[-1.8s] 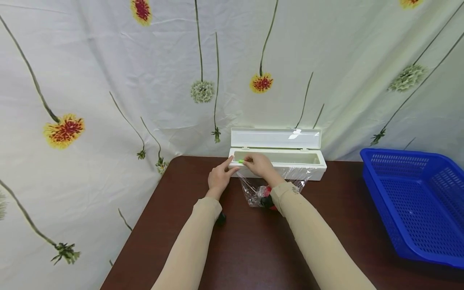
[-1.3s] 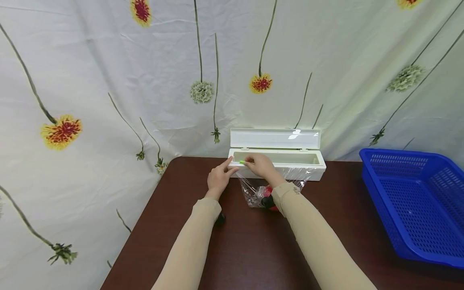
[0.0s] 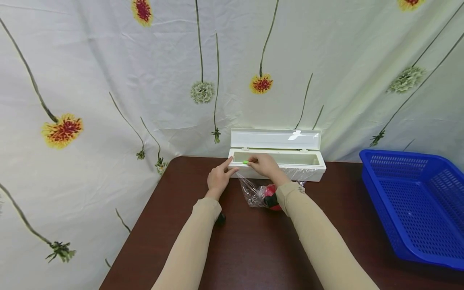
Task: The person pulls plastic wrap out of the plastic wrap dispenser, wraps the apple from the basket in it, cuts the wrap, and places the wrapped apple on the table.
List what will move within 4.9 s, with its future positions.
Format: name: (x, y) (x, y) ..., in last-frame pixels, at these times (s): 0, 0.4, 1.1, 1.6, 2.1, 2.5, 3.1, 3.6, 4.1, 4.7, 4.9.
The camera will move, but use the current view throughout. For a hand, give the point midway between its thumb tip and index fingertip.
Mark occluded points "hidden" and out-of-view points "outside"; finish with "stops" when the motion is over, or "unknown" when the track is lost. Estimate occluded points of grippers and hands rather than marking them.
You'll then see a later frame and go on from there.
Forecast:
green slide cutter: (246, 162) (246, 162) (248, 162) (250, 162) (251, 162) (253, 163) (254, 163) (256, 163) (257, 163) (260, 163) (261, 163)
right hand: (238, 163) (239, 163) (241, 163) (243, 163) (244, 163) (246, 163) (248, 163) (249, 164) (250, 164) (254, 163) (254, 163)

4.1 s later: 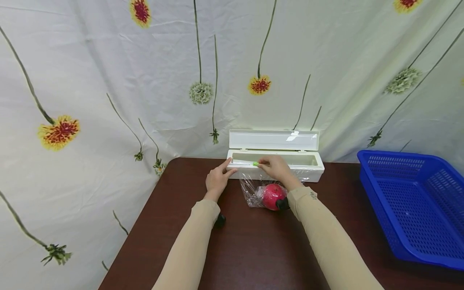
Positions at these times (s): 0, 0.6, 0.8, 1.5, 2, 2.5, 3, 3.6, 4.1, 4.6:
green slide cutter: (256, 164) (259, 164) (260, 164) (263, 164) (266, 164) (270, 164) (273, 164) (276, 164) (281, 165) (285, 164)
right hand: (248, 165) (252, 164) (253, 164) (257, 164) (259, 164) (263, 164) (265, 164) (269, 164) (274, 165) (278, 164)

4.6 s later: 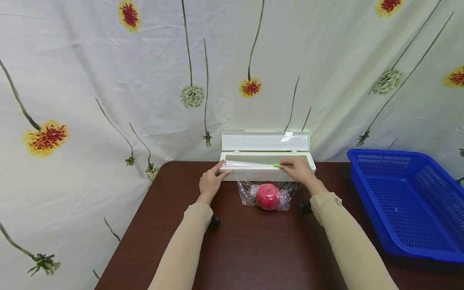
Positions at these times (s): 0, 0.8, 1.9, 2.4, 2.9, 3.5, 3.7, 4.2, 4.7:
green slide cutter: (277, 165) (284, 165) (291, 165) (293, 165) (298, 166) (303, 166) (305, 166) (307, 165) (310, 165)
right hand: (270, 165) (277, 165) (283, 165) (286, 166) (291, 166) (296, 165) (297, 165) (299, 165) (303, 165)

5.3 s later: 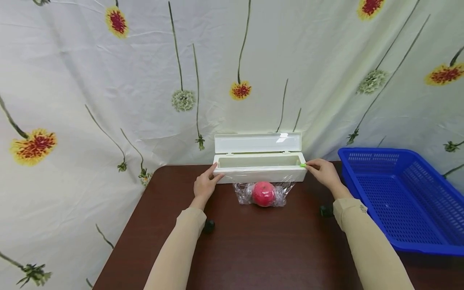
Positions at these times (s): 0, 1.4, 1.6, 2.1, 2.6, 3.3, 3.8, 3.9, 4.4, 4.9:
left hand: (212, 168) (206, 172) (206, 173) (213, 179) (225, 187) (240, 191) (244, 193) (245, 193) (246, 197) (248, 201)
right hand: (297, 165) (298, 168) (297, 169) (294, 173) (279, 183) (267, 190) (261, 193) (261, 193) (260, 196) (260, 200)

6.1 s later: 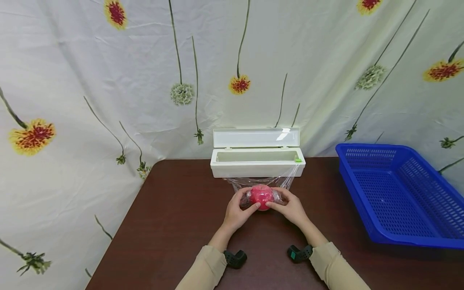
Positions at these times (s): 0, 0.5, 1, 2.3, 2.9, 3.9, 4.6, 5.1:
red apple: (262, 197) (261, 197) (261, 192) (262, 182) (263, 177) (263, 170) stops
clear plastic wrap sheet: (262, 189) (261, 191) (261, 187) (262, 178) (262, 175) (263, 168) (262, 169) (260, 171)
left hand: (247, 195) (245, 193) (244, 189) (244, 178) (245, 174) (244, 168) (242, 168) (235, 170)
right hand: (260, 195) (259, 194) (259, 189) (262, 177) (263, 173) (264, 167) (259, 170) (259, 171)

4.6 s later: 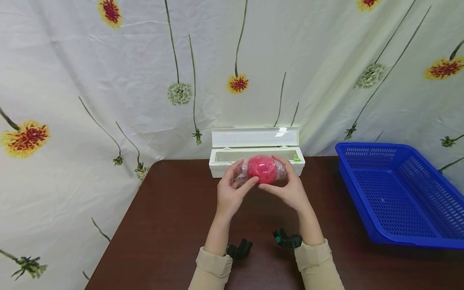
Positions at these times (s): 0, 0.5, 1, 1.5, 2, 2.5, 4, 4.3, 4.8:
red apple: (262, 170) (262, 172) (263, 173) (265, 175) (264, 175) (264, 174) (247, 179) stops
clear plastic wrap sheet: (261, 169) (259, 172) (258, 173) (257, 174) (257, 175) (261, 173) (257, 181) stops
left hand: (241, 169) (233, 171) (223, 169) (217, 167) (217, 165) (252, 171) (241, 172) stops
right hand: (258, 170) (258, 171) (260, 173) (263, 174) (262, 174) (259, 175) (246, 178) (256, 170) (257, 173)

